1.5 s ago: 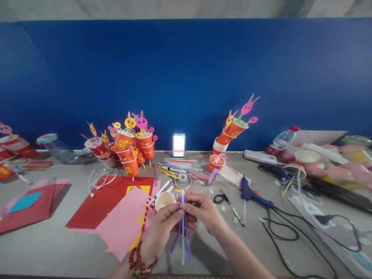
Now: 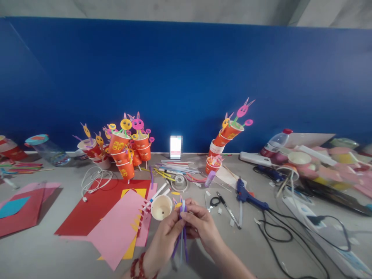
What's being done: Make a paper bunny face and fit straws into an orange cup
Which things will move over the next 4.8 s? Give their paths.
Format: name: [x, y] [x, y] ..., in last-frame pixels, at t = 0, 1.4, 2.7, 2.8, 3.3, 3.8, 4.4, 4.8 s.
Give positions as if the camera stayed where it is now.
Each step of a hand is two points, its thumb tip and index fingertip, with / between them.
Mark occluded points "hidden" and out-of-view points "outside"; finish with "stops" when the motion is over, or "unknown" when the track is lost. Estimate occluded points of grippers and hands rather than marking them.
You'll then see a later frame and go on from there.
bundle of purple and light blue straws: [183, 229] [155, 218] [169, 222] [172, 216] [176, 216] [177, 217] [170, 224] [170, 228]
roll of clear tape: [180, 181] [188, 181] [191, 218] [190, 217] [191, 218] [192, 221] [192, 224] [194, 223]
left hand: [188, 217]/[193, 213] [158, 207]/[165, 212] [170, 219]/[176, 222] [171, 225]/[175, 219] [178, 225]/[178, 209] [176, 223]/[181, 213] [179, 220]/[178, 228] [178, 222]/[178, 231]
right hand: [181, 212]/[180, 217] [194, 180]/[191, 184] [193, 227]/[194, 226] [193, 227]/[193, 225] [191, 226]/[191, 224] [189, 226]/[192, 227] [190, 232]/[183, 221] [189, 226]/[189, 224]

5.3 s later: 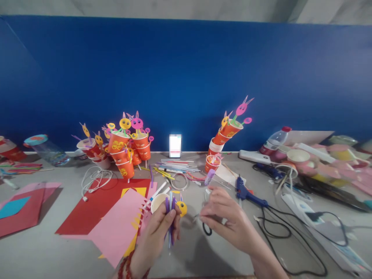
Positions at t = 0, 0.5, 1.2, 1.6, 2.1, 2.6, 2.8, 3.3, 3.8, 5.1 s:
bundle of purple and light blue straws: [170, 221] [173, 221] [174, 220] [174, 221] [174, 222] [176, 221] [176, 221] [176, 220] [176, 220] [179, 223]
roll of clear tape: [206, 215] [205, 210] [199, 207] stops
left hand: [175, 209]/[180, 213] [181, 209]/[182, 217] [183, 210]/[183, 221] [182, 210]/[182, 222] [183, 212]/[183, 222] [185, 212]/[184, 222] [184, 211]/[185, 221] [184, 211]/[185, 221] [185, 211]/[186, 222] [187, 218]/[191, 228]
right hand: [202, 215]/[201, 220] [187, 206]/[189, 213] [183, 205]/[186, 210] [182, 204]/[186, 210] [182, 204]/[187, 210] [183, 204]/[187, 210] [183, 204]/[187, 210] [183, 203]/[187, 209] [183, 203]/[189, 210] [185, 211]/[182, 205]

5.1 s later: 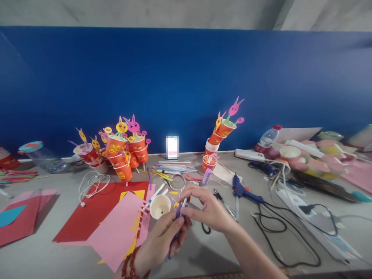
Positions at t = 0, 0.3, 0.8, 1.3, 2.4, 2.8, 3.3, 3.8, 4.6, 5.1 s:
bundle of purple and light blue straws: [177, 222] [176, 222] [177, 221] [179, 221] [178, 218] [176, 217] [176, 216] [180, 219] [185, 224] [184, 221]
roll of clear tape: [196, 204] [195, 204] [194, 206] [196, 208] [193, 206] [192, 203] [193, 208] [182, 204] [181, 210] [177, 203]
left hand: [184, 216]/[189, 226] [183, 216]/[189, 226] [184, 217]/[189, 228] [185, 219]/[190, 231] [184, 216]/[184, 224] [182, 213]/[182, 220] [181, 213]/[182, 220] [183, 218]/[183, 225] [190, 223]/[188, 229] [190, 218]/[189, 226]
right hand: [182, 210]/[179, 203] [181, 210]/[181, 206] [184, 211]/[181, 214] [186, 213]/[182, 214] [184, 211]/[181, 210] [185, 197]/[182, 198] [186, 213]/[188, 211] [188, 214]/[185, 209] [183, 210]/[192, 215] [176, 207]/[186, 208]

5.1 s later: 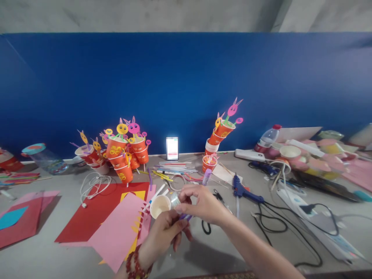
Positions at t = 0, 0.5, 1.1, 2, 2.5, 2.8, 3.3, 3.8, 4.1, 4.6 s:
bundle of purple and light blue straws: [184, 221] [179, 223] [176, 211] [170, 219] [170, 221] [171, 226] [171, 228] [166, 228] [167, 229] [168, 232]
roll of clear tape: [176, 203] [174, 202] [181, 219] [186, 215] [187, 214] [187, 216] [186, 218] [189, 214] [188, 216] [189, 222]
left hand: [190, 217]/[189, 225] [187, 212]/[187, 224] [180, 212]/[184, 216] [173, 209]/[176, 210] [172, 209]/[175, 210] [171, 205]/[175, 214] [172, 207]/[174, 208] [168, 204]/[169, 207] [173, 210]/[169, 204] [172, 212]/[177, 208]
right hand: [175, 207]/[186, 208] [175, 211]/[181, 211] [182, 237]/[184, 225] [191, 227]/[189, 220] [191, 223]/[190, 219] [191, 227]/[190, 222] [190, 229]/[189, 223] [193, 224]/[193, 219] [192, 227]/[192, 221] [196, 227]/[192, 225]

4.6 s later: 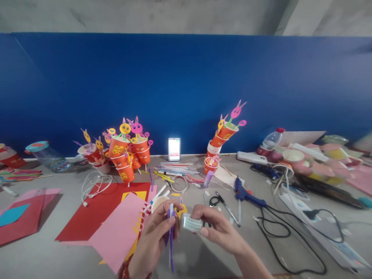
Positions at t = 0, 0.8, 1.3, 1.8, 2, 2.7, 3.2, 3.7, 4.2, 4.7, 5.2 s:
bundle of purple and light blue straws: [171, 234] [182, 236] [193, 232] [198, 238] [195, 238] [180, 234] [181, 237] [182, 236] [183, 237] [182, 238] [185, 240]
roll of clear tape: [192, 224] [194, 216] [197, 211] [204, 211] [201, 210] [185, 202] [190, 207] [190, 206] [191, 206] [193, 216] [193, 207]
black-handled scissors: [209, 211] [211, 214] [221, 218] [215, 223] [211, 219] [201, 233] [193, 244] [194, 244] [205, 236] [212, 217] [212, 214]
left hand: [175, 214]/[179, 210] [184, 215]/[188, 208] [190, 215]/[194, 208] [192, 214]/[196, 206] [188, 215]/[193, 205] [170, 211]/[175, 201] [174, 215]/[179, 203] [174, 215]/[180, 203] [177, 216]/[182, 206] [180, 222]/[187, 219] [185, 237]/[193, 236]
right hand: [200, 230]/[195, 227] [214, 226]/[217, 231] [236, 228]/[233, 244] [213, 231]/[211, 235] [205, 231]/[202, 227] unknown

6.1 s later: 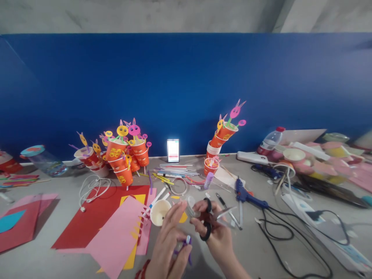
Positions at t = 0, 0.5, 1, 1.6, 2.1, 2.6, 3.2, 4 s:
bundle of purple and light blue straws: [187, 246] [182, 247] [186, 243] [190, 249] [192, 244] [184, 251] [181, 241] [173, 240]
roll of clear tape: [192, 208] [193, 204] [194, 204] [194, 205] [194, 205] [195, 205] [211, 203] [222, 191]
black-handled scissors: [212, 219] [212, 222] [211, 224] [214, 217] [210, 226] [218, 214] [213, 210] [226, 189]
left hand: [185, 242]/[191, 245] [177, 242]/[184, 249] [179, 237]/[188, 245] [187, 244]/[189, 249] [185, 239]/[195, 241] [178, 235]/[184, 232] [177, 227]/[183, 224] [171, 222]/[170, 228]
right hand: [193, 218]/[200, 214] [194, 215]/[202, 213] [196, 216]/[202, 215] [195, 215]/[204, 211] [194, 217]/[200, 215] [197, 214]/[205, 210] [215, 218]/[212, 208] [226, 196]/[226, 191]

